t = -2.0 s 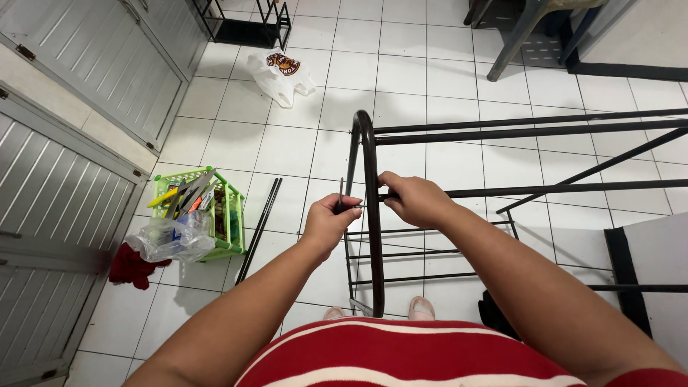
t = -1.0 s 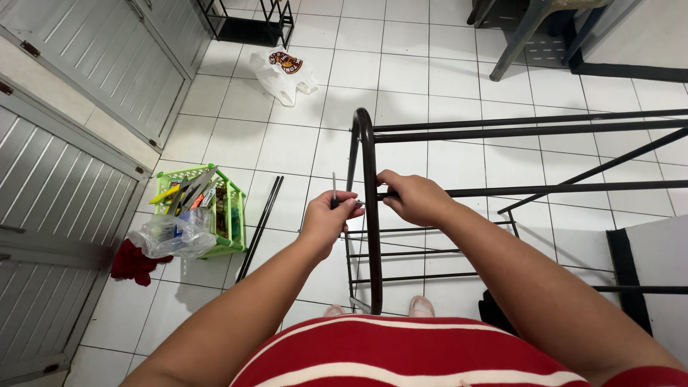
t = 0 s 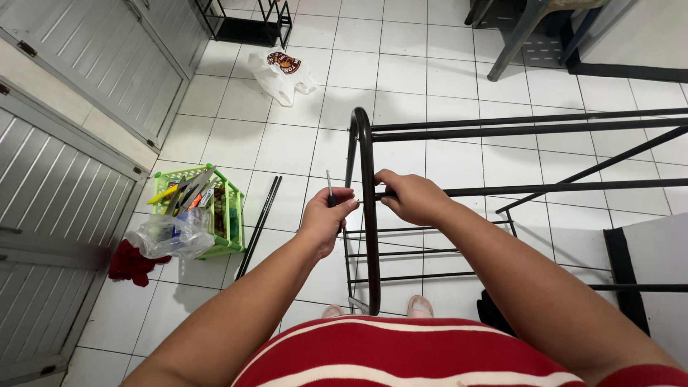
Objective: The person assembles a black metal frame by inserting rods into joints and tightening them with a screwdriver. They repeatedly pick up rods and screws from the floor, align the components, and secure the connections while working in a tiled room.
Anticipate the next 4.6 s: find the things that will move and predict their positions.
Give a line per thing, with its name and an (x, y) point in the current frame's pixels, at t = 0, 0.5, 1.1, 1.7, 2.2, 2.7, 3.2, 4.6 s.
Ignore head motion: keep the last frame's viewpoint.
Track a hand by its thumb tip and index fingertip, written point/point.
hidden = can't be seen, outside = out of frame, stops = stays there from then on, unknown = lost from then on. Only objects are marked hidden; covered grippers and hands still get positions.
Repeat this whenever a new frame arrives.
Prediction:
black-handled screwdriver: (332, 199) (335, 201) (327, 209) (325, 214) (325, 217) (325, 215) (330, 210) (323, 209)
small silver screw: (359, 201) (362, 204) (352, 207) stops
left hand: (354, 202)/(352, 195) (355, 204)/(353, 203) (347, 203)/(344, 206) (336, 204)/(338, 207) (336, 207)/(339, 211) (343, 210)/(339, 212) (345, 204)/(344, 215) (344, 210)/(341, 206)

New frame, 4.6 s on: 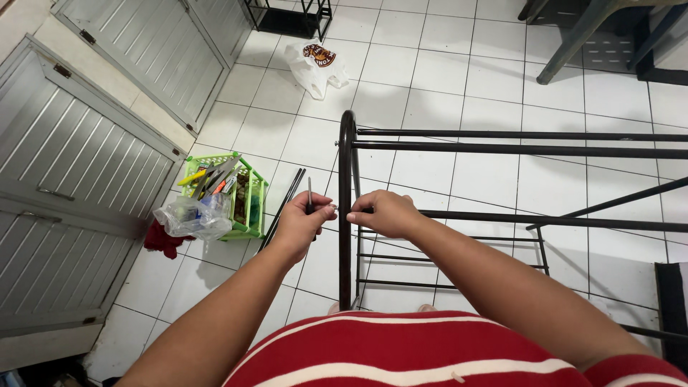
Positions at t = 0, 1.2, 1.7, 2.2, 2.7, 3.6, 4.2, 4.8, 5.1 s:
black metal rack frame: (511, 149) (518, 144) (518, 138) (518, 142) (518, 138) (506, 137) (496, 139) stops
black metal rod: (527, 219) (521, 219) (524, 214) (523, 219) (524, 209) (520, 209) (522, 210) (527, 206) (526, 205)
black-handled screwdriver: (311, 205) (314, 204) (315, 206) (304, 212) (316, 206) (326, 205) (336, 200) stops
small silver screw: (334, 206) (335, 205) (333, 205) (331, 206) (343, 201) (349, 197) (357, 196) stops
left hand: (331, 209)/(330, 204) (329, 196)/(322, 210) (327, 197)/(324, 205) (319, 204)/(323, 208) (335, 203)/(337, 201) (347, 201)/(349, 198) (353, 200)/(358, 194) (362, 200)/(363, 197) (356, 191)/(359, 192)
right hand: (348, 219)/(356, 222) (347, 223)/(352, 222) (344, 220)/(349, 220) (351, 223)/(354, 207) (371, 209)/(370, 204) (377, 209)/(370, 200) (386, 208)/(380, 199) stops

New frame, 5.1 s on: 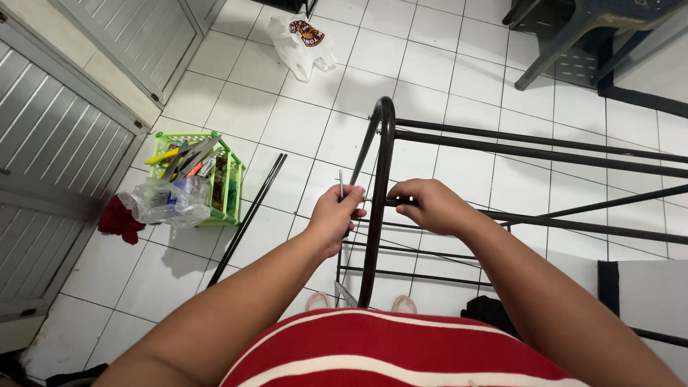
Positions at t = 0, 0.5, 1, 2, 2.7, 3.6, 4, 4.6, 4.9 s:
black metal rod: (537, 220) (541, 225) (541, 224) (549, 223) (534, 214) (474, 172) (474, 172) hidden hidden
black-handled screwdriver: (342, 195) (348, 198) (353, 197) (353, 195) (300, 225) outside (91, 365) (158, 189) (196, 181)
left hand: (362, 191)/(364, 192) (366, 194)/(366, 205) (374, 200)/(368, 203) (373, 198)/(368, 205) (305, 209)/(315, 216) (154, 385)/(174, 378) (81, 342)/(103, 340) (167, 184)/(175, 191) (208, 180)/(209, 177)
right hand: (396, 211)/(389, 200) (397, 212)/(390, 201) (398, 213)/(391, 203) (402, 208)/(394, 208) (400, 205)/(396, 182) (261, 244)/(255, 229) (222, 205)/(221, 197) (237, 135)/(240, 133) (270, 146)/(273, 146)

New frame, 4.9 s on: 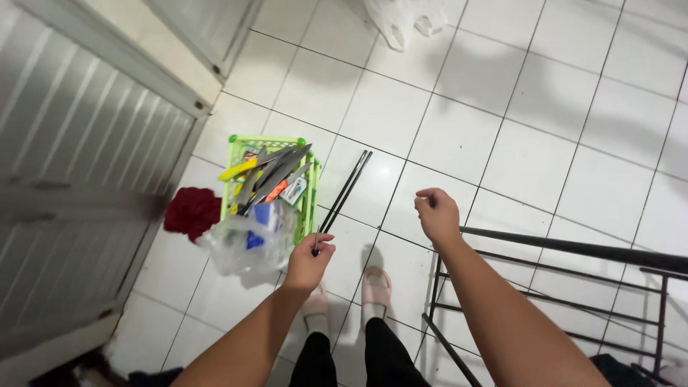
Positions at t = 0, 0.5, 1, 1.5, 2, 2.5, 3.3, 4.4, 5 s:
black metal rod: (332, 219) (332, 219) (332, 219) (332, 224) (334, 227) (349, 229) (377, 182) (685, 360) (674, 359)
black-handled screwdriver: (315, 247) (342, 222) (344, 216) (349, 208) hidden hidden hidden outside outside
small silver screw: (438, 225) (438, 225) (438, 225) (436, 221) (445, 212) (428, 207) (393, 220) hidden hidden
left hand: (331, 248)/(330, 240) (349, 222)/(347, 223) (348, 218)/(342, 215) (351, 213)/(345, 212) (356, 211)/(352, 213) (366, 211)/(361, 213) (388, 189)/(383, 192) outside outside
right hand: (417, 202)/(418, 198) (426, 235)/(427, 235) (428, 237)/(434, 235) (434, 225)/(439, 227) (445, 215)/(450, 217) (427, 212)/(426, 214) (397, 216)/(393, 219) outside outside

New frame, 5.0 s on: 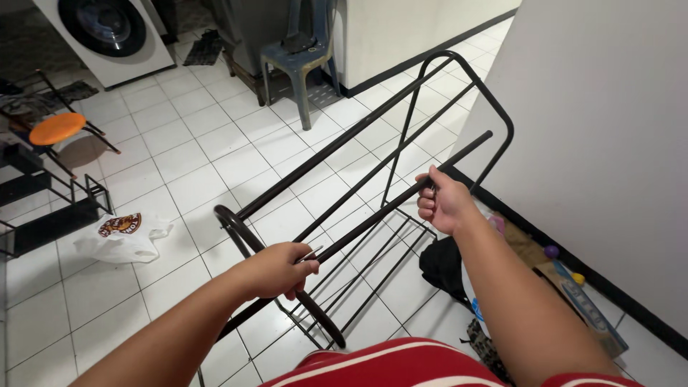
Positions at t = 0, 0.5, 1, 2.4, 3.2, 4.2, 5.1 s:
black metal rod: (349, 236) (375, 227) (429, 193) (437, 177) (462, 151) (461, 162) (457, 161)
black-handled screwdriver: (304, 257) (328, 257) (399, 226) (412, 188) (479, 145) (471, 156) (468, 151)
small silver screw: hidden (464, 187) (511, 155) hidden (524, 121) (509, 124) (504, 124)
left hand: (315, 266)/(312, 276) (344, 261)/(335, 270) (413, 229)/(409, 242) (425, 189)/(416, 196) (487, 141)/(477, 147) (481, 153)/(470, 163) (477, 149)/(465, 158)
right hand: (432, 169)/(421, 182) (465, 178)/(456, 177) (516, 156)/(510, 154) (486, 128)/(485, 137) (524, 118)/(521, 122) (508, 121)/(507, 122) (508, 124)/(500, 128)

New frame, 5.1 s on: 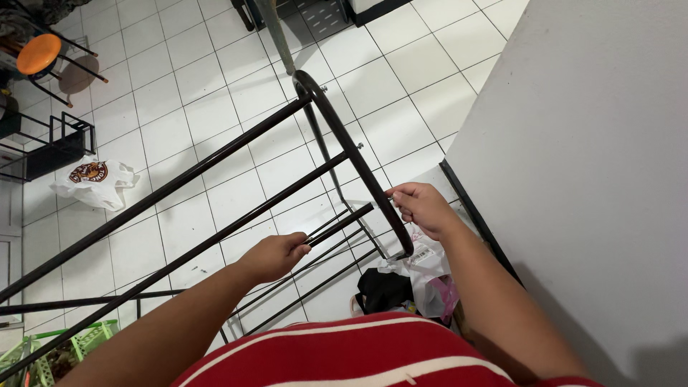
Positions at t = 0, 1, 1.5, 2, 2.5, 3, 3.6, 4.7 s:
black-handled screwdriver: (304, 241) (309, 239) (308, 238) (309, 240) (314, 236) (315, 242) (317, 242) (320, 239)
small silver screw: (387, 195) (388, 196) (387, 197) (388, 197) (394, 196) (397, 198) (399, 198) (403, 195)
left hand: (309, 247)/(306, 243) (311, 248)/(308, 244) (311, 247)/(307, 244) (313, 247)/(307, 249) (318, 244)/(313, 245) (321, 247)/(316, 246) (322, 247)/(319, 248) (323, 245)/(319, 255)
right hand: (395, 194)/(386, 195) (390, 193)/(388, 200) (388, 193)/(389, 201) (386, 192)/(391, 204) (394, 193)/(397, 197) (395, 191)/(397, 203) (396, 191)/(406, 205) (402, 184)/(402, 199)

